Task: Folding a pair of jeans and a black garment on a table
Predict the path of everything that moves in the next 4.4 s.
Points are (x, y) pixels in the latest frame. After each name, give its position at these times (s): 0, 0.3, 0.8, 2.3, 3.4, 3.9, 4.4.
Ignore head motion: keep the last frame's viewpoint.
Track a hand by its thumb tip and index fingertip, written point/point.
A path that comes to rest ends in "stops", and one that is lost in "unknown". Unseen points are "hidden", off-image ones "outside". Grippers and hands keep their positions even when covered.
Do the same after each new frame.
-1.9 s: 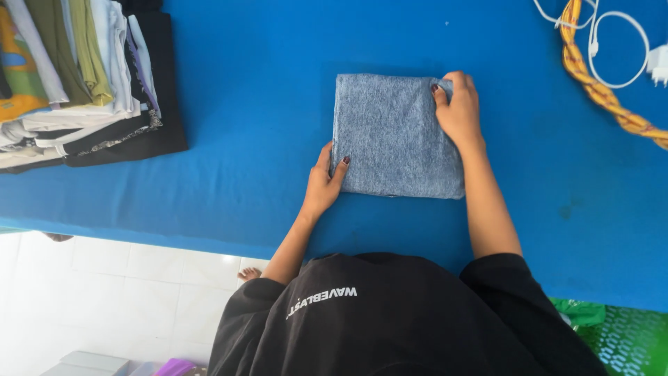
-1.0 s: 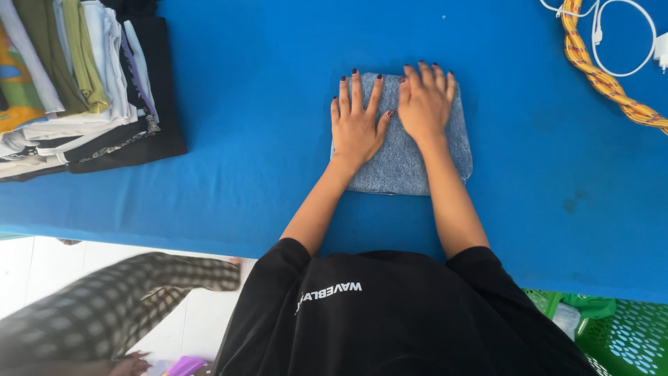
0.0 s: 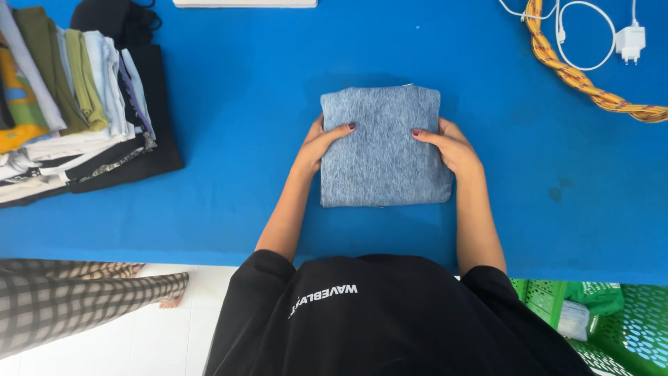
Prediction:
folded blue jeans: (383, 146) (403, 125) (396, 129) (371, 128) (532, 263) (601, 353) outside
left hand: (357, 127)/(342, 105) (363, 149)/(357, 98) (326, 163)/(356, 156) (319, 176)/(347, 164) (460, 228)/(472, 205) (563, 291)/(581, 269) (578, 311)/(604, 283)
right hand: (409, 131)/(416, 117) (426, 159)/(437, 131) (451, 163)/(422, 150) (385, 154)/(415, 148) (554, 305)/(577, 303) outside outside

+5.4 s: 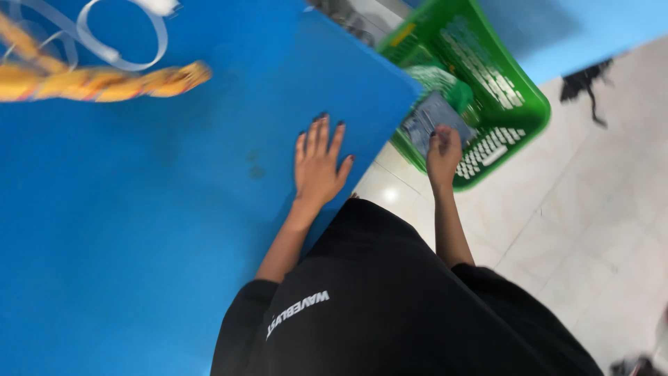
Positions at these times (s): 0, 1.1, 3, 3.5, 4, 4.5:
black strappy garment with white tag: hidden hidden hidden hidden outside (149, 331)
left hand: (351, 156)/(341, 124) (167, 334)/(134, 342) unknown
right hand: (435, 135)/(436, 128) (205, 226)/(190, 195) (158, 283)/(134, 264) (160, 283)/(136, 263) (158, 280)/(133, 264) (156, 283)/(124, 268)

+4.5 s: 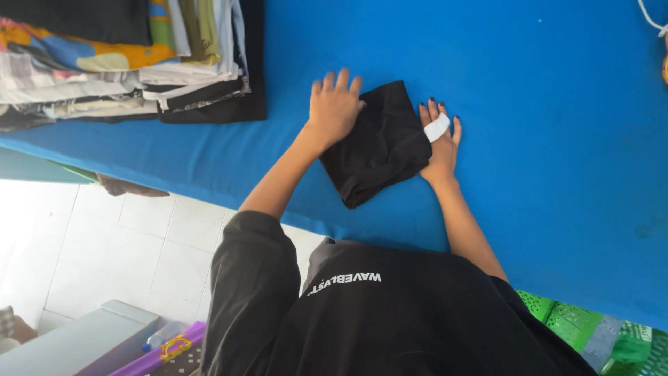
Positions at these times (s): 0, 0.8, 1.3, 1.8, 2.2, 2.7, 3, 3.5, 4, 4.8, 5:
black strappy garment with white tag: (376, 144) (370, 139) (380, 143) (437, 163) (426, 165) (429, 165) (429, 164) (425, 164) (423, 162) (461, 192) (449, 215)
left hand: (362, 105)/(356, 80) (389, 163)/(398, 141) (401, 170)/(394, 133) (337, 122)/(358, 124) (333, 125)/(345, 110) (333, 128)/(345, 111) (335, 128)/(347, 112) (356, 144)/(345, 112) (360, 147)/(345, 113) (330, 185)/(354, 176) (309, 171)/(331, 172)
right hand: (410, 134)/(421, 105) (418, 153)/(413, 139) (434, 155)/(415, 150) (578, 130)/(571, 124) (492, 169)/(514, 152) (343, 215)/(339, 181) (368, 188)/(358, 168) (426, 142)/(415, 135) (420, 139)/(427, 127) (587, 189)/(607, 176) (632, 218)/(662, 201)

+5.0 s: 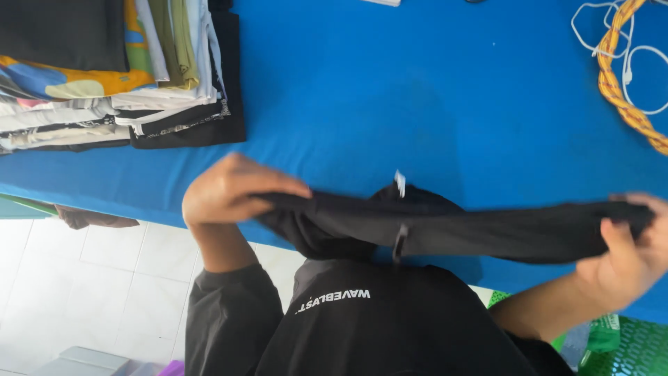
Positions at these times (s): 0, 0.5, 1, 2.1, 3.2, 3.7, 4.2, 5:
black strappy garment with white tag: (428, 228) (422, 169) (435, 183) (383, 171) (381, 185) (472, 147) (509, 139) (426, 124)
left hand: (283, 193)/(305, 193) (335, 165)/(329, 140) (322, 188)/(320, 169) (402, 209)/(409, 211) (250, 260)/(253, 255) (326, 15)/outside (264, 1)/outside (319, 192)/(327, 195)
right hand: (606, 219)/(633, 202) (514, 194)/(536, 192) (507, 252)/(528, 237) (408, 227)/(408, 212) (517, 174)/(517, 170) unknown

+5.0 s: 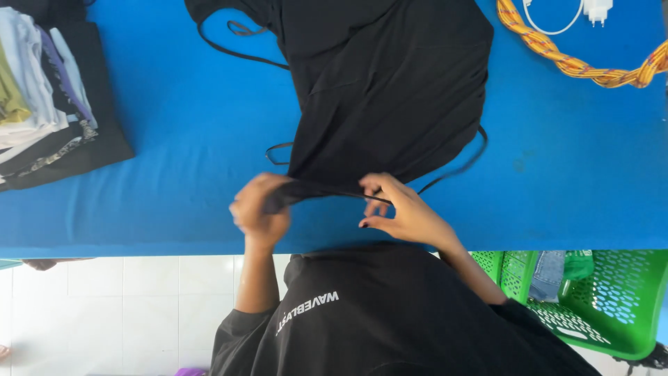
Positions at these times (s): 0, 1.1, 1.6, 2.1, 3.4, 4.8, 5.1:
black strappy garment with white tag: (381, 84) (368, 120) (347, 170) (321, 137) (353, 141) (303, 35) (342, 88)
left hand: (282, 183)/(292, 184) (117, 272)/(130, 282) (57, 195)/(49, 205) (51, 143)/(28, 139) (159, 121)/(155, 113) (17, 138)/(14, 124) (134, 195)/(142, 180)
right hand: (363, 219)/(362, 181) (504, 97)/(490, 80) (611, 131)/(609, 114) unknown

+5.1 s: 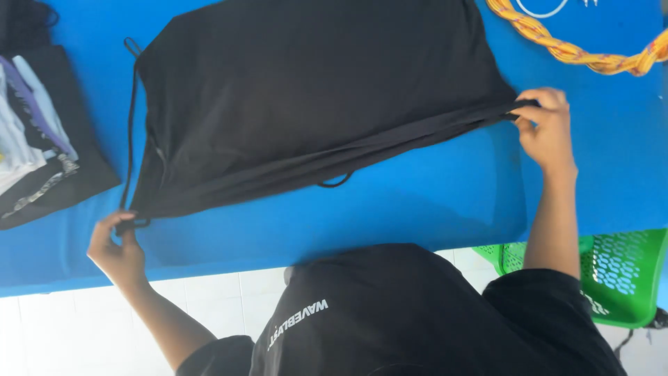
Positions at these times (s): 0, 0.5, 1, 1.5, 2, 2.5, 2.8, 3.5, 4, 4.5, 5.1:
black strappy garment with white tag: (318, 94) (321, 126) (320, 139) (327, 133) (332, 133) (338, 138) (337, 145) (335, 143) (338, 151) (332, 146) (322, 158)
left hand: (124, 232)/(129, 216) (166, 258)/(157, 231) (127, 258)/(133, 235) (173, 238)/(184, 229) (178, 246)/(166, 244) (151, 257)/(131, 250) (184, 251)/(165, 240) (163, 211)/(159, 209) (134, 269)/(139, 266) (139, 249)/(108, 248) (159, 239)/(162, 238)
right hand: (524, 118)/(509, 111) (543, 163)/(518, 148) (502, 114)/(498, 109) (512, 142)/(516, 142) (525, 160)/(529, 166) (558, 165)/(565, 166) (538, 175)/(548, 163) (504, 125)/(504, 113) (542, 162)/(535, 153) (555, 170)/(539, 154) (536, 178)/(547, 169)

